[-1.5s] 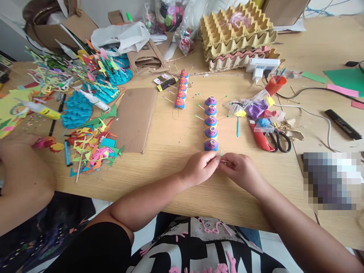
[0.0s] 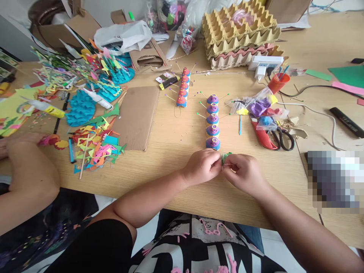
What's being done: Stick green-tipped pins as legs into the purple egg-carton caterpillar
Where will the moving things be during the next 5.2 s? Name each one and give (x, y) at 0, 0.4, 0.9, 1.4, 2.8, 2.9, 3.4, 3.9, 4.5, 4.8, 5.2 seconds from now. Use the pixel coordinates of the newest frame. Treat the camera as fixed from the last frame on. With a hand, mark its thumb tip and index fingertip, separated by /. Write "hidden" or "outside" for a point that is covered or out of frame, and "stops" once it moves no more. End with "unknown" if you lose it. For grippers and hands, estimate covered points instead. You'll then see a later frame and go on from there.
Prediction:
small plastic bag of green clay: (225, 159) (225, 158) (225, 157) (229, 152) (229, 158) (228, 159) (234, 148) (229, 154) (235, 155) (244, 155) (251, 148)
left hand: (219, 160)/(214, 167) (218, 158)/(212, 166) (215, 154)/(212, 162) (217, 150)/(218, 151) (224, 157)/(225, 154) (223, 156)/(224, 154) (208, 139)/(210, 141) (221, 152)/(214, 134) (223, 156)/(220, 145) (222, 152)/(219, 149) (224, 155)/(220, 154)
right hand: (226, 166)/(233, 171) (227, 164)/(232, 170) (220, 164)/(237, 164) (223, 158)/(239, 162) (222, 164)/(237, 165) (222, 164)/(237, 165) (227, 155)/(246, 161) (221, 159)/(240, 163) (232, 148)/(248, 157) (239, 146)/(256, 150) (225, 156)/(228, 153)

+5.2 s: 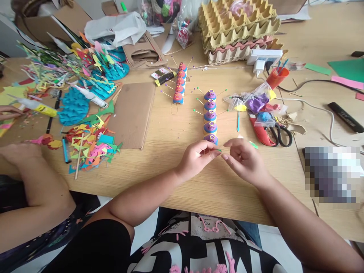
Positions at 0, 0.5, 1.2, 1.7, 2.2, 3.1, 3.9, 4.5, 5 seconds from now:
green-tipped toothpick pin: hidden hidden hidden (220, 148) (224, 159) (218, 148) stops
left hand: (222, 152)/(218, 152) (220, 148)/(217, 158) (221, 156)/(219, 154) (219, 150)/(217, 147) (224, 160)/(224, 157) (213, 140)/(211, 142) (212, 140)/(211, 145) (210, 139)/(212, 146) (215, 140)/(212, 141)
right hand: (223, 153)/(226, 150) (218, 155)/(218, 156) (217, 155)/(220, 158) (222, 145)/(224, 150) (213, 162)/(214, 164) (224, 149)/(223, 153) (222, 147)/(222, 157) stops

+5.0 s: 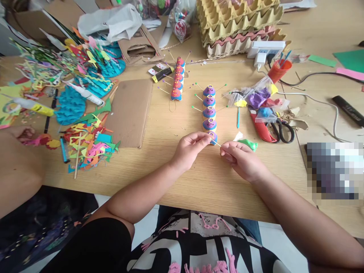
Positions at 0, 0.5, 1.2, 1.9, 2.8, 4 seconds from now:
green-tipped toothpick pin: (216, 143) (216, 144) (217, 144) (219, 145) (216, 140) (199, 122)
left hand: (214, 137)/(211, 139) (214, 137)/(212, 139) (214, 139)/(213, 141) (215, 141)/(217, 141) (215, 139)/(214, 131) (197, 119)/(195, 121)
right hand: (220, 145)/(223, 155) (220, 145)/(222, 156) (220, 146)/(224, 156) (221, 145)/(231, 157) (219, 144)/(221, 150) (208, 124)/(210, 116)

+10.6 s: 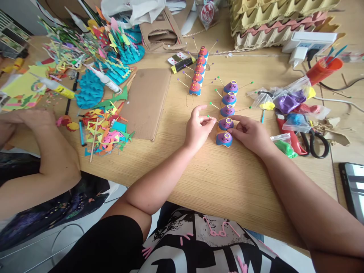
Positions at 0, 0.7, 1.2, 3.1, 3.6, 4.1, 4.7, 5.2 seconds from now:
green-tipped toothpick pin: hidden hidden hidden (334, 66) (237, 138) (238, 136) (243, 138) (249, 135)
left hand: (215, 120)/(207, 108) (215, 119)/(209, 112) (220, 124)/(216, 118) (222, 125)/(219, 121) (233, 141)/(233, 138) (231, 139)/(229, 143) (231, 144)/(226, 149) (230, 139)/(228, 144)
right hand: (228, 130)/(227, 118) (230, 124)/(230, 115) (345, 70)/(344, 66) (337, 59)/(333, 66) (239, 136)/(245, 139) (240, 138)/(241, 140) (252, 139)/(249, 140) (258, 147)/(264, 131)

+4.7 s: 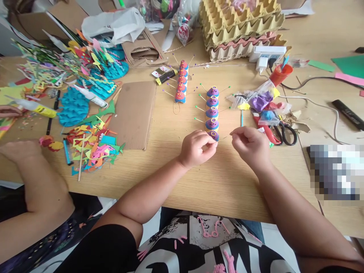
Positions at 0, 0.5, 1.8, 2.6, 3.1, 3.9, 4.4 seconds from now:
right hand: (234, 136)/(231, 137) (239, 142)/(242, 128) (232, 131)/(232, 133) (227, 136)/(229, 139) (223, 140)/(226, 134) (226, 136)/(225, 140) (225, 139)/(226, 135)

